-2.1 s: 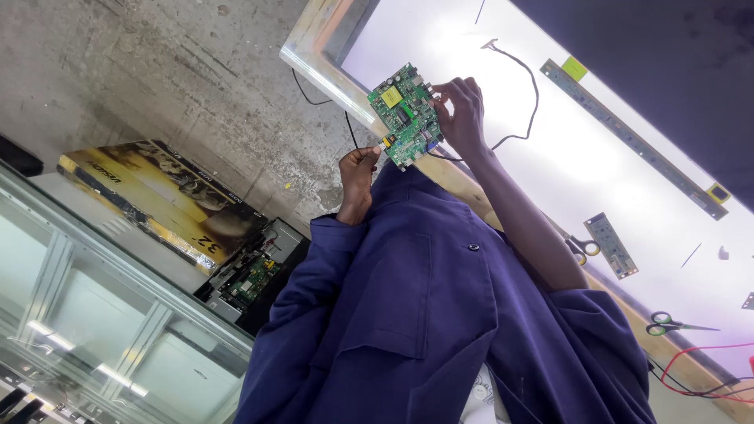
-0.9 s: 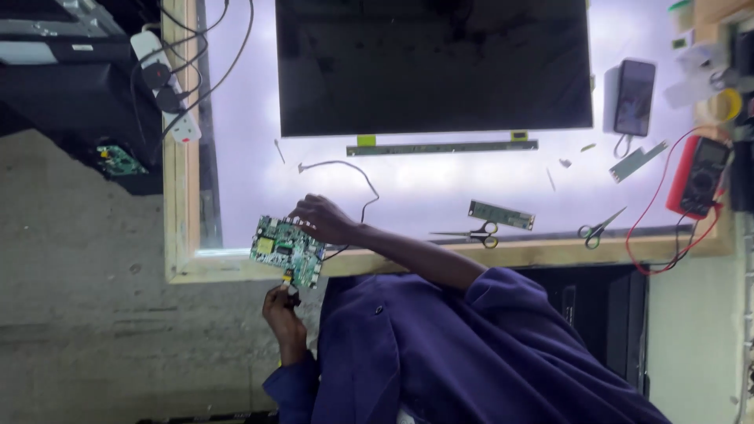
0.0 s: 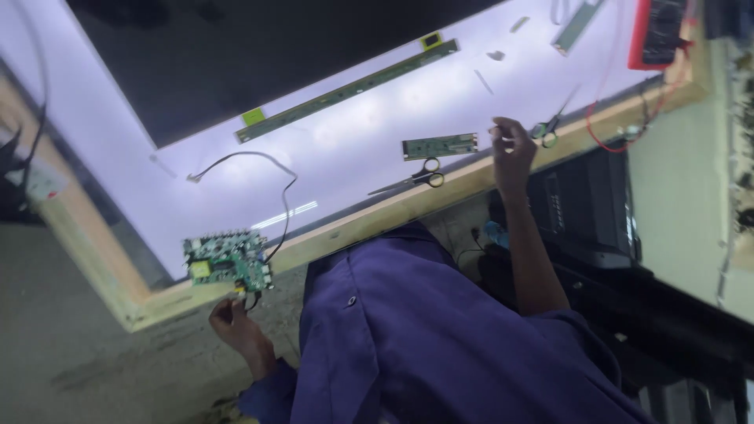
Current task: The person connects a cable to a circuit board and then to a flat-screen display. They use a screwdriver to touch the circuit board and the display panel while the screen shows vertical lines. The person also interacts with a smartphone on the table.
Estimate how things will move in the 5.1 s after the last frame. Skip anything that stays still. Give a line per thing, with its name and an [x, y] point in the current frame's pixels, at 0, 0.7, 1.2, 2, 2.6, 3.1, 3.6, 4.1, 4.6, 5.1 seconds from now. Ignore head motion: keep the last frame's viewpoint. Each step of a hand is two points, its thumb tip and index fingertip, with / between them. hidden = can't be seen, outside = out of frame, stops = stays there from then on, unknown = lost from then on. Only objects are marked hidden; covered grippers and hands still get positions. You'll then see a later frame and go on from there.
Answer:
green main circuit board with yellow transformer: [230, 261] [229, 240] stops
thin black display cable with flat connector: [292, 177] [292, 177] [329, 192] [364, 189] [360, 189] [357, 184] [355, 181] [356, 178] stops
black power cord with white plug: [245, 304] [244, 295] [242, 287] hidden hidden hidden hidden hidden hidden hidden
left hand: [236, 300]/[226, 301] [249, 261]/[243, 256] [316, 205]/[320, 198] [317, 115]/[312, 99] [315, 113]/[308, 100] [313, 118]/[309, 104] stops
right hand: [495, 129]/[493, 121] [396, 146]/[391, 141] [294, 157]/[293, 142] [346, 137]/[350, 141] [341, 138]/[348, 143] [336, 133]/[342, 139] stops

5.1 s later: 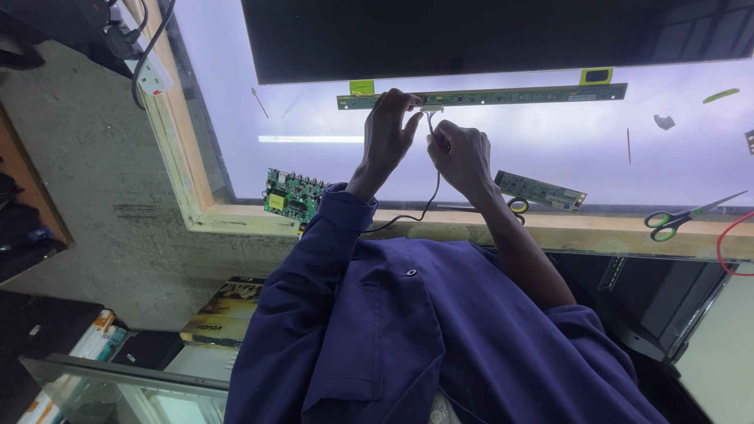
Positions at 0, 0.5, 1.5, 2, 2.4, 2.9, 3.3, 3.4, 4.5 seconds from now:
scissors with black and yellow handles: [515, 208] [515, 208] [515, 208] [515, 208] [515, 208] [515, 208] [515, 208] [515, 208] [556, 213]
left hand: [419, 116]/[420, 106] [419, 116]/[420, 107] [425, 111]/[424, 111] [426, 110]/[424, 111] [426, 109]/[424, 112] [430, 109]/[429, 112] [421, 150]/[432, 131] [420, 164]/[430, 148] [454, 238]/[460, 230]
right hand: [433, 142]/[439, 147] [435, 142]/[439, 145] [444, 110]/[439, 110] [441, 108]/[440, 113] [444, 112]/[441, 114] [449, 110]/[442, 113] [472, 145]/[468, 134] [483, 164]/[478, 149] [552, 220]/[563, 210]

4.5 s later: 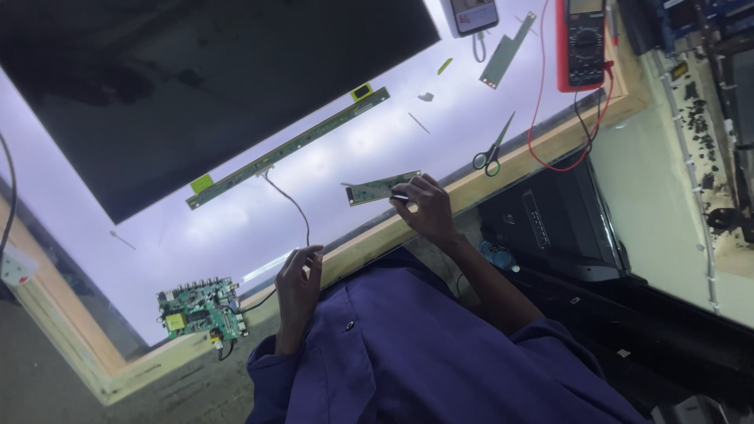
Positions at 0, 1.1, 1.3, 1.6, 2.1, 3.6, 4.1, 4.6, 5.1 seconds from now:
scissors with black and yellow handles: [397, 197] [453, 153] stops
smartphone with loop strap: [472, 11] [472, 11] [472, 11] [472, 11] [472, 11] outside outside outside outside
left hand: [319, 257]/[321, 248] [326, 270]/[327, 259] [321, 276]/[321, 267] [293, 312]/[292, 305] [258, 331]/[262, 322] [357, 235]/[359, 227] stops
right hand: [392, 202]/[392, 190] [381, 197]/[378, 189] [324, 262]/[314, 256] [301, 298]/[289, 292] [270, 318]/[257, 303] outside outside outside outside

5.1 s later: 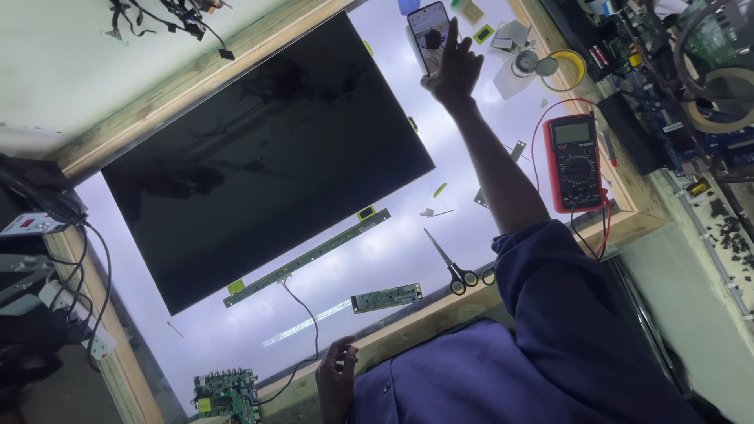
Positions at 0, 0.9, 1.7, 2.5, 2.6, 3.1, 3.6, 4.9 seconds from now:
black pointed tweezers: hidden hidden hidden [469, 100] [471, 113] [321, 341] outside outside
left hand: [353, 349]/[356, 339] [340, 365]/[343, 354] [329, 387]/[333, 376] [329, 369]/[331, 358] [325, 363]/[327, 352] [292, 399]/[273, 374] outside outside
right hand: [421, 78]/[457, 17] [468, 107]/[470, 95] [472, 100]/[466, 83] [475, 114]/[479, 111] [425, 145]/[428, 140] [309, 348]/[309, 339] outside outside

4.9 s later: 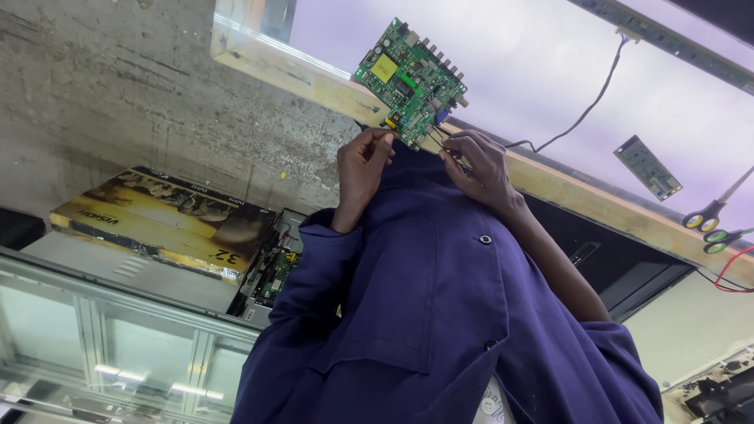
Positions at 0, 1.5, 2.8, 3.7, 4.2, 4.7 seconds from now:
black pointed tweezers: [450, 148] [442, 145] [442, 145] [443, 145] [507, 162] [632, 168]
left hand: [387, 136]/[396, 135] [373, 143]/[374, 137] [371, 143]/[373, 136] [372, 144]/[373, 137] [401, 135]/[405, 132] [535, 153]/[532, 147]
right hand: [440, 150]/[442, 146] [429, 143]/[432, 141] [428, 143]/[430, 141] [432, 145]/[432, 144] [498, 161]/[504, 155] [622, 174]/[626, 160]

